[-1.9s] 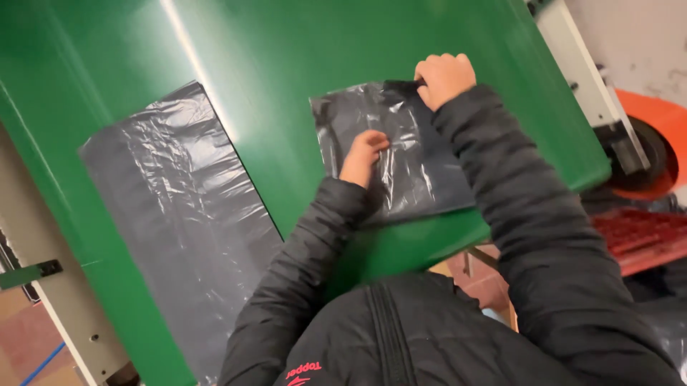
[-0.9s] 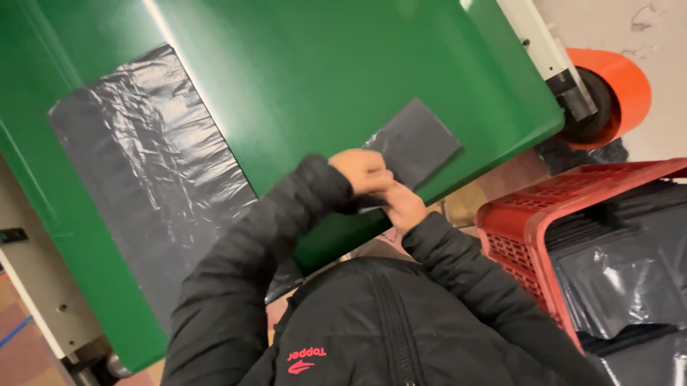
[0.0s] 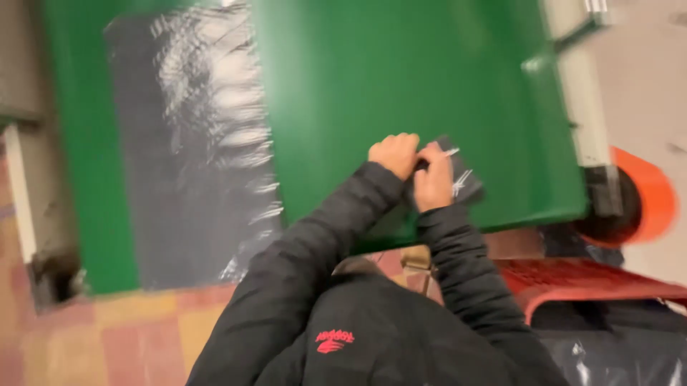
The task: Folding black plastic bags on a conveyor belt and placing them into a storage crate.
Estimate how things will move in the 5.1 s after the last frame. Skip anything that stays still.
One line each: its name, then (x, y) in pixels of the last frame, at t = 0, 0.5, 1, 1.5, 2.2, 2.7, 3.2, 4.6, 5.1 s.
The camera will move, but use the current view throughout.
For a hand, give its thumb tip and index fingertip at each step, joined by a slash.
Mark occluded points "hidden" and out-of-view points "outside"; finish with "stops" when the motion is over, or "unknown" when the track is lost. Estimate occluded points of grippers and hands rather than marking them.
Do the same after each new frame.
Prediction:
black plastic bag: (455, 174) (456, 178) (456, 178) (456, 178) (456, 178) (456, 178) (456, 178) (477, 167) (446, 163)
black plastic bag: (195, 148) (222, 164) (227, 162) (241, 150) (260, 134) (248, 129) (258, 140) (476, 160) (444, 157)
left hand: (416, 155)/(408, 152) (241, 272)/(236, 253) (199, 273)/(201, 262) (174, 131)/(175, 121) (241, 110)/(240, 102) (169, 115)/(196, 115) (232, 185)/(233, 183) (468, 134)/(456, 126) (447, 146)/(442, 131)
right hand: (420, 171)/(421, 156) (366, 226)/(370, 185) (299, 267)/(287, 247) (292, 129)/(296, 119) (293, 91)/(292, 81) (277, 143)/(272, 142) (243, 191)/(227, 174) (495, 170)/(524, 168) (486, 178)/(521, 164)

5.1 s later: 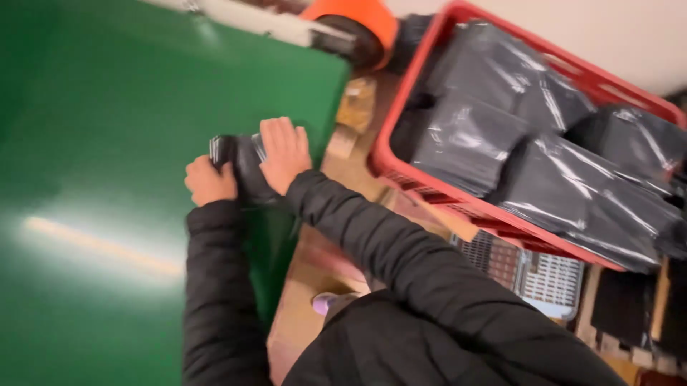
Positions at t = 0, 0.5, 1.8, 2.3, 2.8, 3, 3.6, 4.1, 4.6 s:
black plastic bag: (247, 172) (438, 159) hidden hidden hidden hidden hidden hidden hidden
black plastic bag: (245, 167) (412, 148) hidden hidden hidden hidden hidden hidden hidden
black plastic bag: hidden hidden outside outside outside (159, 147) (182, 170) (185, 177) (168, 174)
left hand: (231, 161)/(215, 158) (385, 138)/(387, 120) (202, 344)/(203, 355) (254, 293)/(229, 281) (273, 209)/(251, 187) (277, 204)/(271, 195) (100, 184)/(101, 175) (116, 184)/(104, 186) (148, 184)/(170, 163)
right hand: (269, 155)/(270, 120) (434, 130)/(444, 103) (293, 183)/(300, 160) (318, 160)/(322, 158) (325, 163)/(326, 154) (340, 175)/(335, 164) (194, 95)/(178, 76) (182, 118)/(168, 97) (172, 115)/(166, 113)

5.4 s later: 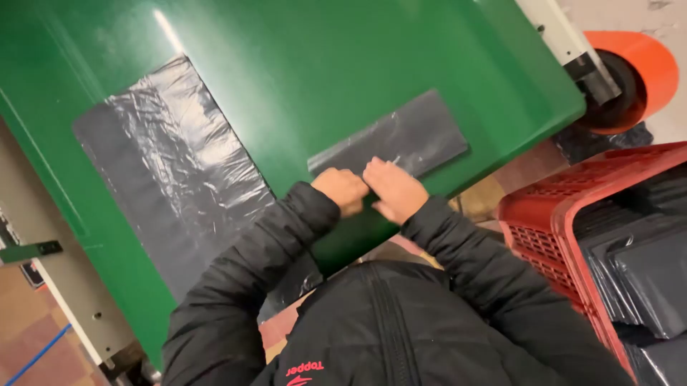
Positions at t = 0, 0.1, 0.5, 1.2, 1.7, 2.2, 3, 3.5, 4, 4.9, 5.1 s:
black plastic bag: (392, 144) (403, 145) (403, 148) (387, 167) (391, 158) stops
black plastic bag: (180, 188) (180, 188) (180, 188) (180, 188) (174, 219) (177, 245) (200, 197) (199, 192) (208, 213) (265, 199) (272, 194)
left hand: (360, 197)/(357, 191) (376, 193)/(372, 191) (377, 140)/(364, 141) (341, 207)/(333, 192) (223, 317)/(202, 295) (170, 295)/(174, 286) (144, 207)/(136, 209) (166, 182)/(184, 166) (159, 220)/(157, 203) (244, 207)/(243, 198) (250, 189)/(240, 191)
right hand: (383, 197)/(371, 172) (384, 205)/(374, 186) (421, 166)/(415, 159) (359, 182)/(353, 153) (305, 290)/(283, 263) (295, 251)/(290, 246) (224, 140)/(223, 122) (210, 149)/(202, 143) (256, 221)/(246, 219) (293, 215)/(285, 207) (298, 202)/(291, 199)

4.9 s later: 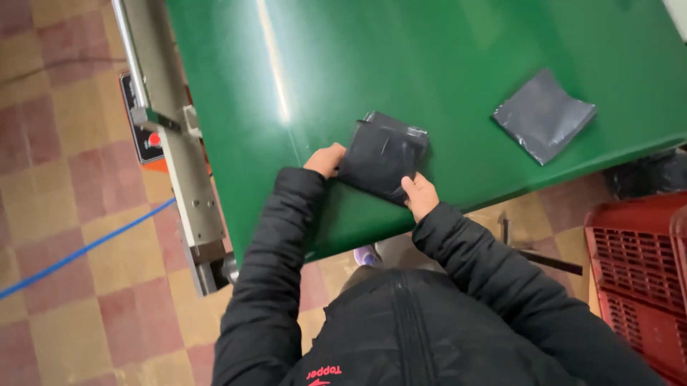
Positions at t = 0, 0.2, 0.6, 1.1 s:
black plastic bag: (544, 116) (544, 116) (544, 116) (555, 103)
black plastic bag: (383, 158) (388, 153) (480, 141) (547, 97)
left hand: (351, 163)/(349, 155) (361, 146)/(349, 146) (453, 127)/(443, 121) (532, 74)/(515, 70)
right hand: (403, 178)/(394, 170) (406, 166)/(397, 163) (493, 153)/(511, 143) (572, 104)/(602, 88)

